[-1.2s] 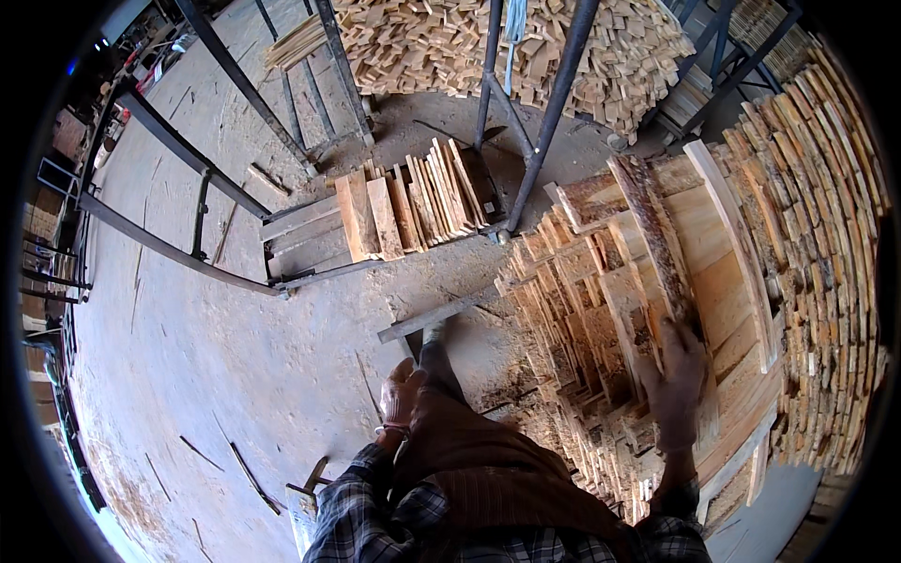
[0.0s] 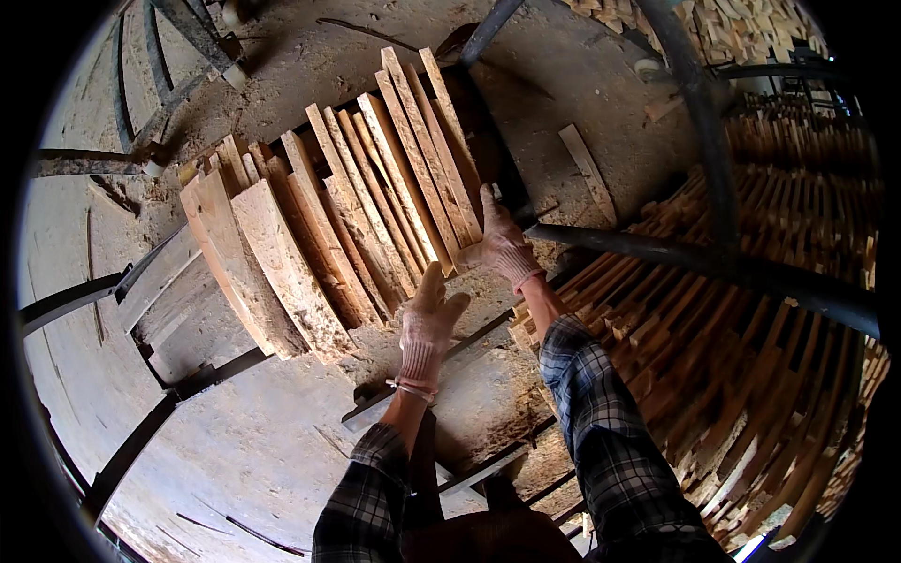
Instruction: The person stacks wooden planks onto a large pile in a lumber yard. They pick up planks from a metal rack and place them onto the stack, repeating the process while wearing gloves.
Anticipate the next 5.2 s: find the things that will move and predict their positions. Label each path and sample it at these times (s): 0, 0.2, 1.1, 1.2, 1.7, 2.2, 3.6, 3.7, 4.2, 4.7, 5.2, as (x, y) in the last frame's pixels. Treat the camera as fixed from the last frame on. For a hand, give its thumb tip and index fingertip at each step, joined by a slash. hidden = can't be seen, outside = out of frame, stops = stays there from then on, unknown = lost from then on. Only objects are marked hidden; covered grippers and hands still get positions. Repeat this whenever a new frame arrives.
dark reddish bark-faced plank: (453, 129) (451, 126) (440, 135) (453, 147) (466, 268) (515, 505) (740, 514) (743, 508) (743, 506) (733, 529) (733, 529)
wide light wooden plank: (422, 158) (422, 158) (400, 159) (415, 166) (406, 278) (444, 538) (748, 480) (746, 475) (753, 514) (746, 550) (731, 529)
pale wooden plank: (439, 148) (439, 148) (416, 154) (432, 162) (430, 285) (494, 547) (747, 539) (747, 539) (747, 539) (747, 522) (746, 505)
left hand: (463, 298)/(434, 267) (474, 256)/(460, 242) (463, 230)/(431, 217) (458, 233)/(444, 220) (423, 398)/(400, 359) outside/(443, 545) (718, 494)/(716, 478) (718, 488)/(718, 471) (730, 523)/(731, 511) (728, 547)/(736, 527) (725, 506)/(747, 485)
right hand: (458, 257)/(487, 185) (457, 254)/(488, 189) (481, 177)/(468, 191) (478, 179)/(461, 199) (472, 321)/(448, 314) (541, 558)/(492, 501) (737, 514)/(739, 502) (739, 509)/(740, 498) (738, 504)/(743, 498) (738, 546)/(738, 528) (724, 521)/(721, 513)

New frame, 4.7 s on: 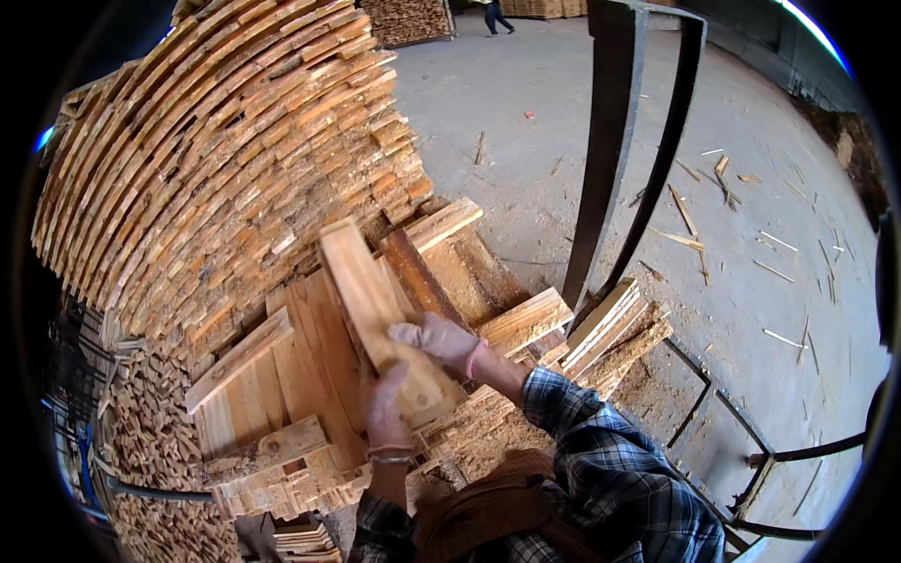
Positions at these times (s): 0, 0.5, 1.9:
wide light wooden plank: (383, 321) (462, 270) (398, 314)
pale wooden plank: (372, 331) (374, 327) (341, 351)
pair of tan wooden planks: (321, 359) (321, 359) (249, 395)
left hand: (400, 362)/(386, 347) (399, 350)/(366, 331) (255, 384)/(264, 372)
right hand: (400, 328)/(406, 315) (472, 273)/(473, 277) (265, 385)/(275, 345)

